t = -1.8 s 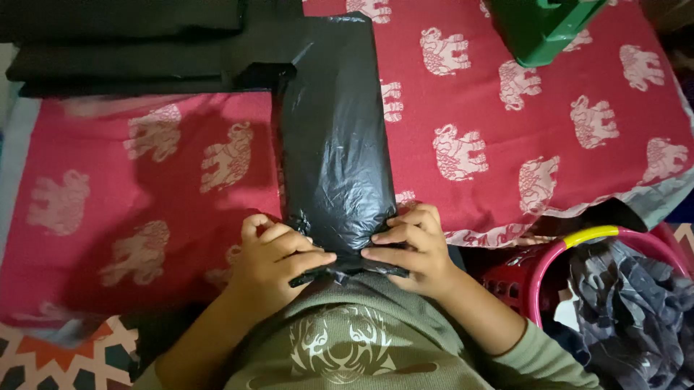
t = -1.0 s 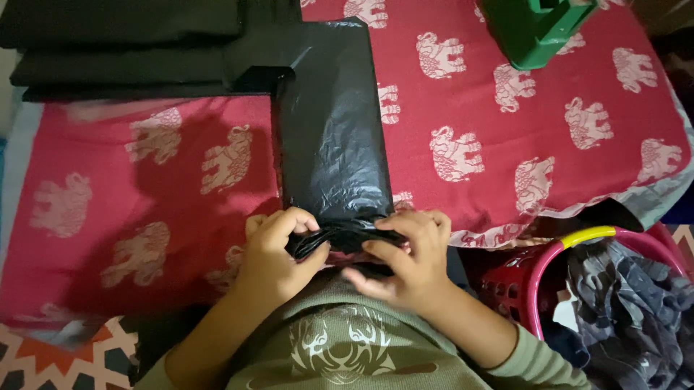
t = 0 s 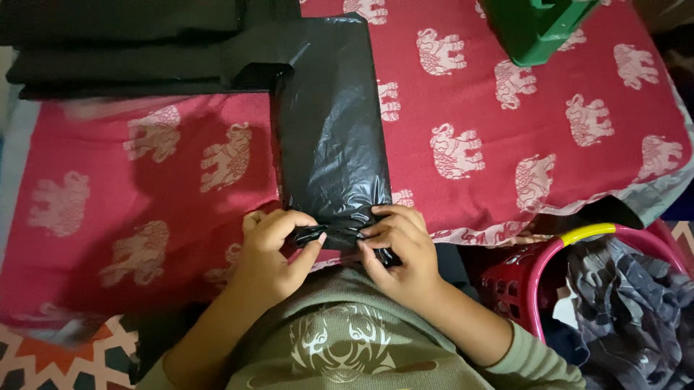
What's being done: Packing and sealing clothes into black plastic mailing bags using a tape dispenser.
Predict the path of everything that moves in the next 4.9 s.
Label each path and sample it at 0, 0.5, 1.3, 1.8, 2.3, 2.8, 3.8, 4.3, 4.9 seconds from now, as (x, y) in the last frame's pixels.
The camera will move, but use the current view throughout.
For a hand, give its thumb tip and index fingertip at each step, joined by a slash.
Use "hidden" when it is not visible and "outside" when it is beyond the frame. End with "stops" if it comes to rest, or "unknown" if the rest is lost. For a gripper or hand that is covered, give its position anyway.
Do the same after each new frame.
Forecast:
left hand: (319, 240)/(317, 227) (312, 242)/(315, 230) (314, 220)/(295, 211) (319, 221)/(298, 208) (319, 228)/(297, 211) (330, 247)/(322, 211) (333, 257)/(323, 223) (313, 239)/(308, 229) (319, 250)/(309, 231)
right hand: (358, 242)/(366, 247) (385, 251)/(381, 239) (377, 212)/(382, 205) (353, 238)/(363, 229) (356, 243)/(367, 247) (357, 243)/(366, 244) (353, 243)/(366, 244) (356, 240)/(367, 241) (362, 255)/(369, 225)

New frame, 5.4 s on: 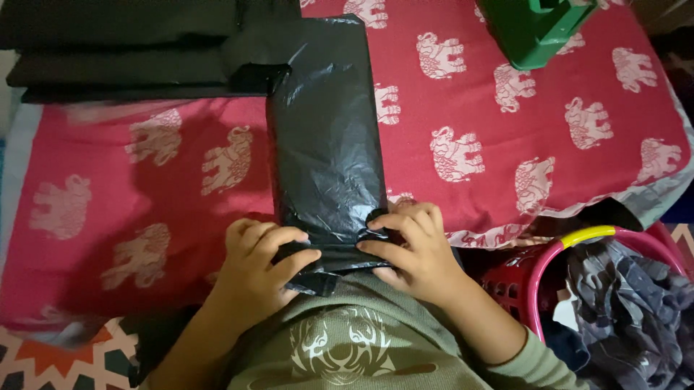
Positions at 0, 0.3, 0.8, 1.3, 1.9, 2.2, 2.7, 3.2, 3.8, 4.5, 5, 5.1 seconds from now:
left hand: (315, 267)/(315, 254) (302, 303)/(281, 251) (260, 273)/(270, 242) (168, 256)/(194, 250) (220, 246)/(227, 255) (217, 259)/(215, 243) (333, 273)/(322, 259) (337, 271)/(338, 254) (309, 231)/(335, 215) (315, 239)/(296, 204) (305, 252)/(308, 207) (300, 247)/(311, 201)
right hand: (371, 268)/(363, 244) (375, 263)/(363, 246) (378, 256)/(364, 243) (379, 260)/(365, 243) (323, 301)/(305, 264) (313, 299)/(291, 263) (365, 266)/(375, 212) (372, 245)/(373, 205) (375, 241)/(381, 208) (366, 246)/(371, 216) stops

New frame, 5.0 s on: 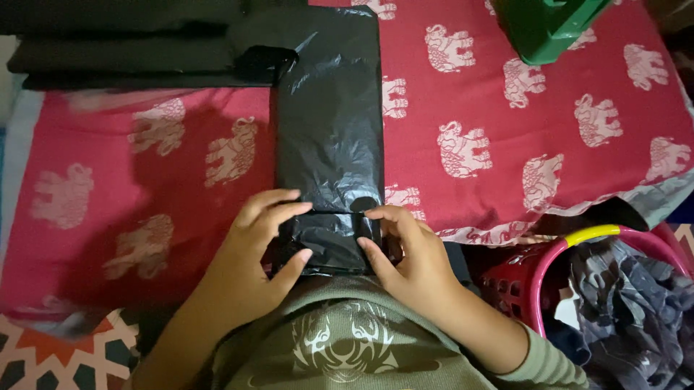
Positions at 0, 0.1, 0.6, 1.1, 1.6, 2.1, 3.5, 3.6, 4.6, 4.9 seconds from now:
black plastic-wrapped parcel: (331, 140) (331, 139) (330, 142) (329, 142) (329, 144) (330, 143) (327, 140) (329, 141) (331, 140) (330, 103)
left hand: (305, 252)/(309, 206) (301, 246)/(312, 200) (273, 230)/(304, 216) (256, 226)/(267, 246) (241, 229)/(253, 246) (227, 243)/(249, 242) (289, 262)/(286, 266) (287, 264)/(283, 272) (282, 251)/(302, 242) (301, 215)/(302, 203)
right hand: (363, 243)/(371, 218) (364, 243)/(371, 219) (335, 301)/(345, 243) (318, 287)/(288, 242) (311, 294)/(285, 250) (314, 275)/(311, 258) (371, 261)/(349, 248) (369, 262)/(349, 247) (384, 261)/(363, 245) (370, 208)/(373, 197)

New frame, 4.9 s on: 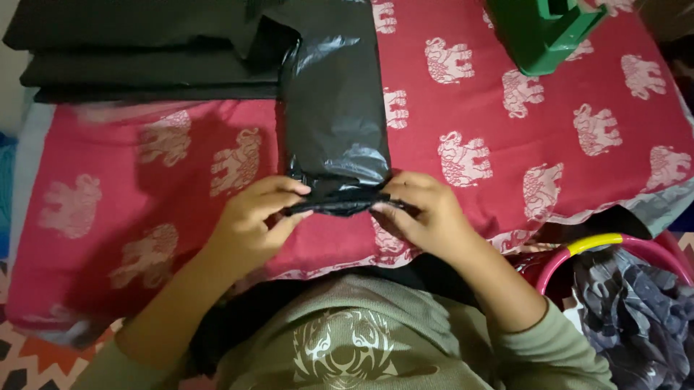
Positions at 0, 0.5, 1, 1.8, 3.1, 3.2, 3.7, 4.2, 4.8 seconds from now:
black plastic-wrapped parcel: (335, 108) (328, 102) (322, 103) (320, 111) (323, 125) (322, 128) stops
strip of clear tape: hidden hidden hidden hidden (576, 6) (578, 1) outside (592, 15) (586, 10)
left hand: (305, 216)/(307, 204) (301, 197)/(291, 196) (298, 193)/(275, 208) (287, 186)/(270, 177) (350, 256)/(338, 204) (347, 265)/(337, 212) stops
right hand: (373, 210)/(376, 199) (374, 196)/(378, 188) (372, 188)/(377, 192) (366, 192)/(388, 188) (593, 4)/(585, 20) outside/(585, 21) outside (628, 9)/(617, 63) (622, 9)/(612, 56)

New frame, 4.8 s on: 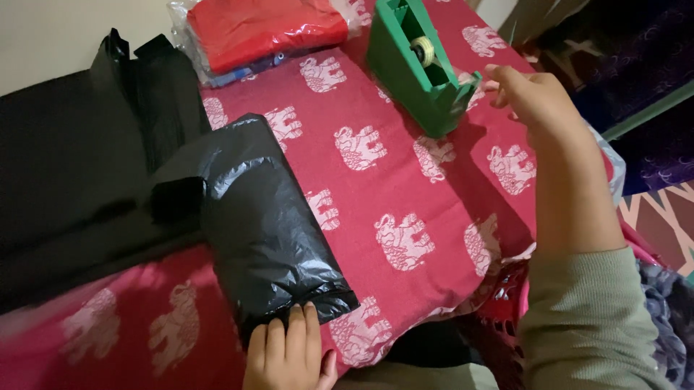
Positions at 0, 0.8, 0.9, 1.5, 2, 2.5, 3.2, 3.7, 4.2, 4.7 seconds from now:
black plastic-wrapped parcel: (270, 222) (268, 214) (268, 215) (271, 215) (258, 171) (258, 171) (258, 171) (258, 171) (267, 218) (266, 219)
strip of clear tape: (464, 74) (469, 73) (468, 74) (469, 75) (461, 82) (466, 82) (465, 82) (492, 126) (425, 337) (380, 324)
left hand: (338, 354)/(309, 310) (334, 346)/(309, 301) (335, 349)/(310, 302) (328, 357)/(315, 301) (419, 182)/(403, 157) (446, 114)/(470, 75) (445, 109)/(469, 70) (311, 260)/(316, 200) (270, 364)/(272, 332) (277, 346)/(272, 329)
right hand: (490, 68)/(499, 104) (478, 81)/(485, 111) (477, 81)/(479, 114) (475, 81)/(474, 108) (466, 89)/(463, 120) (462, 94)/(461, 123) (458, 86)/(481, 115) (487, 134)/(499, 166) (426, 361)/(440, 333) (378, 344)/(390, 336)

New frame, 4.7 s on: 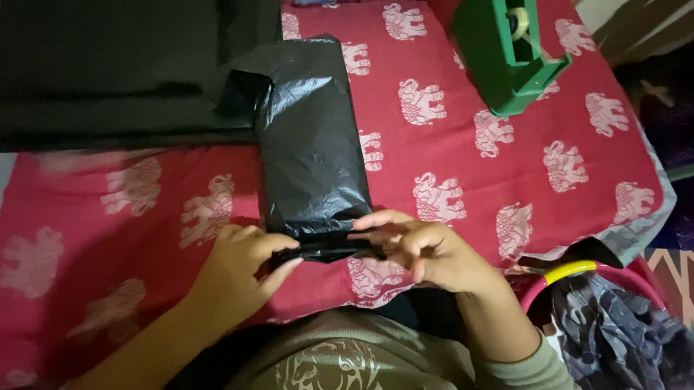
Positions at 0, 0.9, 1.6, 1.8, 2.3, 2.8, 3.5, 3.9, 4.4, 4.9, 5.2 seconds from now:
strip of clear tape: (416, 260) (374, 266) (435, 312) (414, 289) (409, 291) (404, 286) (385, 317) (381, 302) (395, 308) (408, 294) (399, 292)
left hand: (298, 264)/(297, 248) (325, 265)/(313, 222) (319, 261)/(332, 259) (314, 264)/(326, 272) (323, 260)/(330, 278) (340, 279)/(339, 269) (322, 257)/(345, 252) (332, 277)/(330, 245) (329, 267)/(335, 252) (317, 272)/(343, 266) (322, 274)/(337, 273)
right hand: (416, 272)/(419, 277) (364, 278)/(381, 284) (441, 326)/(441, 313) (412, 303)/(428, 298) (408, 302)/(419, 299) (397, 296)/(404, 304) (371, 337)/(402, 320) (369, 321)/(401, 307) (385, 323)/(402, 318) (391, 295)/(406, 298) (385, 288)/(399, 301)

